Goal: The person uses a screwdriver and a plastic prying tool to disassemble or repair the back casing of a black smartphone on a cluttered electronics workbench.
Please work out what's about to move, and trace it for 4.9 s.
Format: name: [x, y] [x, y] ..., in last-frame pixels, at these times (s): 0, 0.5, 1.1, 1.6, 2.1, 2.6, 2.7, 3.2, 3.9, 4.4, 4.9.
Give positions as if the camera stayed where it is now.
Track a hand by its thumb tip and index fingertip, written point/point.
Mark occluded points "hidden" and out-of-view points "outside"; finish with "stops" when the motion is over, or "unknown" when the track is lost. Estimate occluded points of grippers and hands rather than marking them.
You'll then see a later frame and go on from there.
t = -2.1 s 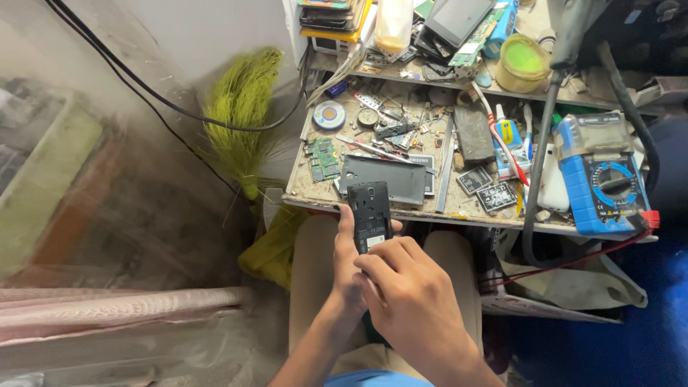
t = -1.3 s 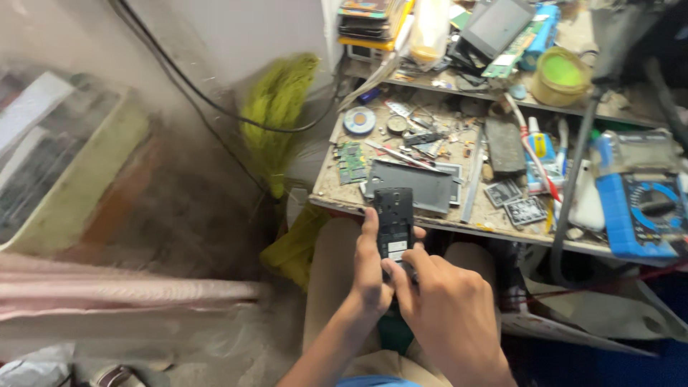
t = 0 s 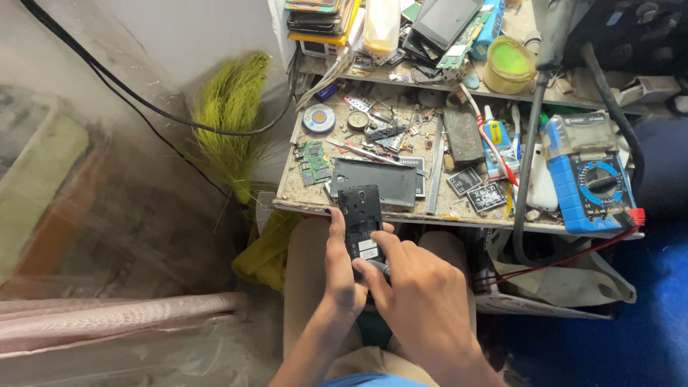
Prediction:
right hand: [361, 266]/[378, 234] [368, 285]/[352, 256] [345, 273]/[356, 239] [345, 259]/[355, 237] [354, 286]/[334, 251] [351, 276]/[346, 245] [357, 281]/[344, 251] [355, 276]/[348, 245] [368, 287]/[336, 255] [363, 285]/[343, 255] [361, 283]/[344, 251]

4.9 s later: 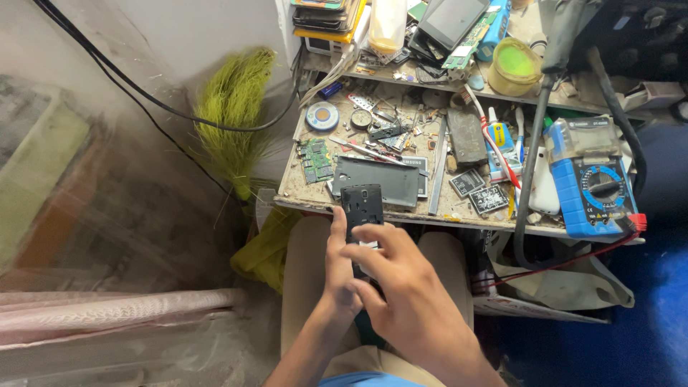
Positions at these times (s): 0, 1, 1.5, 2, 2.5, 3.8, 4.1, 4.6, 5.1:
right hand: [361, 284]/[345, 251] [361, 275]/[349, 247] [370, 284]/[341, 253] [370, 281]/[345, 249] [362, 283]/[345, 249] [370, 287]/[339, 262] [363, 272]/[350, 242] [363, 270]/[348, 238] [364, 268]/[352, 234]

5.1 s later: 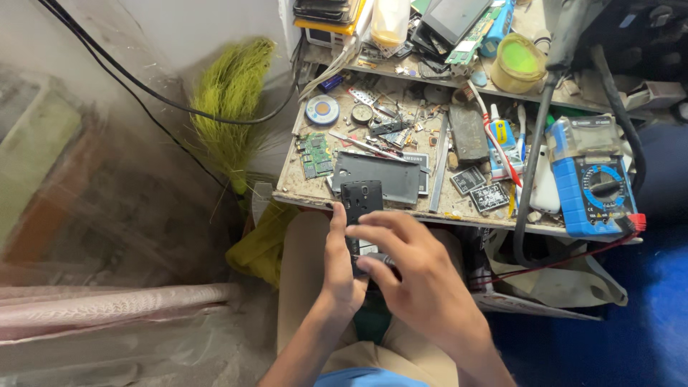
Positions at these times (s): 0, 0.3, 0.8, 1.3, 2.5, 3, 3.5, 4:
left hand: [331, 211]/[364, 211] [332, 209]/[368, 212] [333, 210]/[372, 214] [332, 213]/[371, 217] [332, 213]/[376, 219] [331, 210]/[368, 214] stops
right hand: [363, 265]/[352, 231] [360, 273]/[346, 234] [361, 261]/[356, 228] [364, 264]/[355, 232] [371, 283]/[335, 253] [363, 282]/[336, 250] [360, 269]/[347, 237] [368, 275]/[342, 245]

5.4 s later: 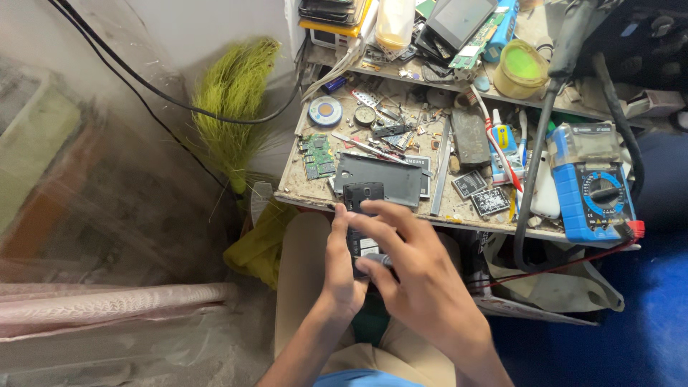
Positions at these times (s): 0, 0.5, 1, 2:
left hand: [334, 211]/[368, 209] [334, 212]/[366, 212] [332, 217]/[353, 206] [335, 220]/[358, 211]

